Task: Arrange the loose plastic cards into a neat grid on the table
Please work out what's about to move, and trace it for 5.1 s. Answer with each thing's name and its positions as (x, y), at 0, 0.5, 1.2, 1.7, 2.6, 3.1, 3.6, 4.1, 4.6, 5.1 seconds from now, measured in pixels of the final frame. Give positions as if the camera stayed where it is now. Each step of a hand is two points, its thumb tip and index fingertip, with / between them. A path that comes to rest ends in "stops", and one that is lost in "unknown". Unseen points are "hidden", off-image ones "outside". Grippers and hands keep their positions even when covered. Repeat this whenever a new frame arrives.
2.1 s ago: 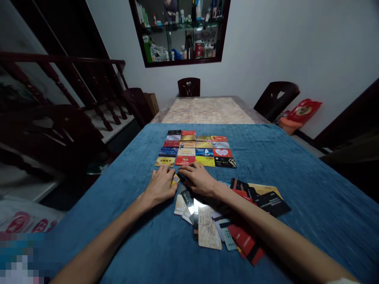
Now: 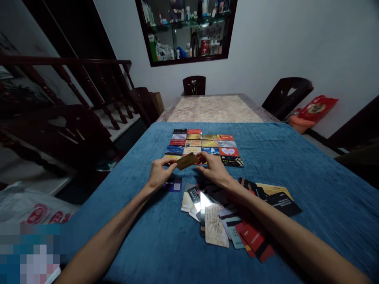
yellow card: (187, 161) (187, 158) (190, 167) (190, 170) (189, 165) (189, 163) (196, 164) (212, 142) (212, 130) (212, 129)
left hand: (176, 164)/(178, 162) (181, 166)/(183, 165) (180, 169)/(185, 164) (181, 171)/(187, 166) (177, 166)/(181, 161) (180, 168)/(183, 158) (187, 171)/(191, 157) (202, 151)/(205, 141) (206, 136)/(206, 132) (205, 133)/(205, 132)
right hand: (197, 168)/(194, 158) (194, 163)/(191, 164) (199, 167)/(192, 165) (200, 170)/(194, 165) (199, 167)/(192, 157) (198, 164)/(194, 155) (205, 168)/(200, 157) (218, 151)/(215, 140) (218, 135)/(217, 129) (216, 132)/(216, 128)

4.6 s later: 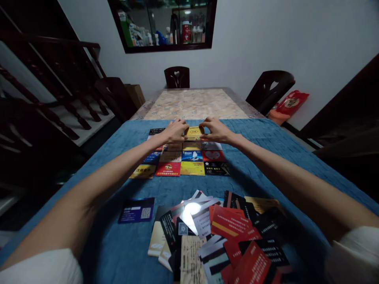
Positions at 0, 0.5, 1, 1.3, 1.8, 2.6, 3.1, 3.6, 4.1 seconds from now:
left hand: (186, 139)/(187, 134) (186, 134)/(186, 133) (184, 134)/(186, 134) (183, 134)/(185, 134) (183, 134)/(184, 134) (183, 131)/(186, 131) (174, 143)/(179, 138) (152, 180)/(158, 176) (139, 200)/(141, 208)
right hand: (200, 137)/(198, 130) (199, 132)/(198, 128) (198, 133)/(197, 130) (198, 133)/(196, 131) (199, 132)/(195, 131) (201, 131)/(197, 127) (196, 141)/(192, 135) (168, 181)/(163, 175) (141, 229)/(146, 210)

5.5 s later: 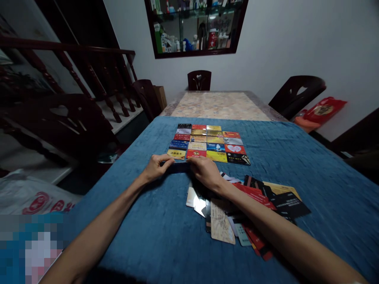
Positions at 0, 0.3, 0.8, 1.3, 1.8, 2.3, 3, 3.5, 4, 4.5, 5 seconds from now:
dark blue card: (181, 166) (181, 166) (181, 164) (183, 162) (182, 162) (182, 165) (183, 163) (183, 161) (184, 158) (197, 158) (219, 145)
left hand: (174, 161)/(176, 164) (174, 161)/(176, 165) (174, 161)/(176, 165) (179, 165)/(182, 161) (176, 165)/(179, 161) (174, 167)/(177, 166) (175, 164)/(177, 161) (175, 162)/(178, 157) (177, 165)/(179, 152) (189, 165)/(193, 151) (210, 151)/(214, 141)
right hand: (193, 165)/(186, 162) (194, 169)/(189, 167) (191, 163)/(189, 164) (190, 158)/(184, 155) (190, 166)/(185, 157) (194, 165)/(188, 162) (193, 168)/(187, 154) (195, 165)/(188, 155) (196, 163)/(191, 152) (207, 165)/(202, 152) (228, 153)/(221, 141)

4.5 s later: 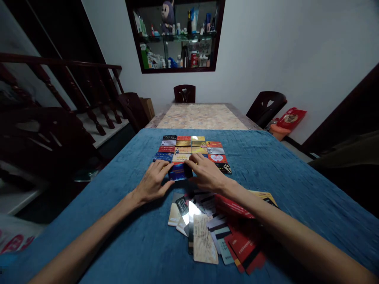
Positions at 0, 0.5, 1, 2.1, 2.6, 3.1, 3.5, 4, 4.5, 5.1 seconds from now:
dark blue card: (180, 172) (201, 157) (211, 145) (213, 137) stops
left hand: (172, 180)/(175, 165) (193, 164)/(197, 153) (205, 149)/(206, 143) (208, 140)/(210, 137) (208, 139)/(210, 137) (206, 140)/(210, 140) (207, 138)/(211, 137) (214, 148)/(218, 147) (211, 173)/(218, 173) (217, 210)/(216, 197)
right hand: (190, 178)/(185, 166) (210, 164)/(203, 153) (218, 149)/(213, 141) (219, 140)/(215, 136) (219, 140)/(215, 137) (220, 139)/(216, 138) (222, 139)/(218, 137) (224, 145)/(220, 146) (221, 170)/(218, 172) (219, 190)/(215, 189)

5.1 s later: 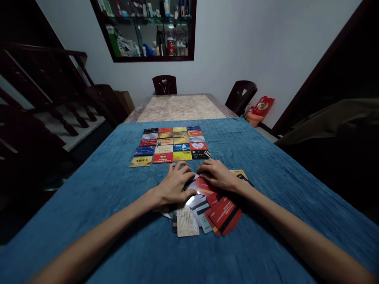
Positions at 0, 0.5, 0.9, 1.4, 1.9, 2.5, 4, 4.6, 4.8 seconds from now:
pale lavender card: (192, 182) (189, 181) (188, 184) (182, 184) (180, 177) (180, 172) (173, 166) stops
left hand: (197, 192)/(197, 181) (187, 191)/(186, 183) (186, 195)/(183, 188) (178, 191)/(176, 185) (175, 175)/(170, 184) (173, 169)/(174, 174) (161, 168)/(164, 158) (165, 171)/(170, 159) (165, 172)/(168, 160)
right hand: (199, 175)/(196, 175) (197, 180)/(193, 176) (195, 183)/(192, 178) (191, 187)/(187, 180) (190, 175)/(187, 176) (190, 172)/(188, 174) (182, 164)/(179, 164) stops

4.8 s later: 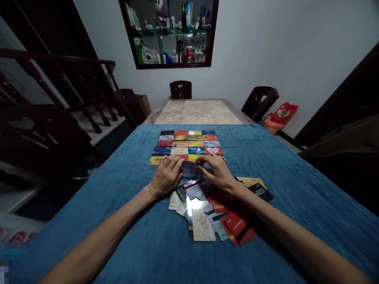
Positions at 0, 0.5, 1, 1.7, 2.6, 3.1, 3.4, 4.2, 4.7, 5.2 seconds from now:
pale lavender card: (189, 167) (187, 166) (187, 168) (173, 148) (166, 136) stops
left hand: (182, 171)/(185, 160) (179, 171)/(182, 159) (180, 174)/(183, 161) (165, 154)/(170, 146) (162, 141)/(163, 137) (162, 141)/(163, 138) (162, 140)/(164, 140) (164, 140)/(165, 141) (182, 155)/(184, 157) (223, 194)/(223, 187)
right hand: (199, 166)/(195, 163) (197, 174)/(193, 160) (197, 173)/(193, 162) (182, 155)/(179, 146) (172, 140)/(172, 137) (172, 141)/(172, 139) (173, 140)/(173, 140) (175, 140)/(174, 139) (190, 146)/(190, 148) (221, 168)/(220, 169)

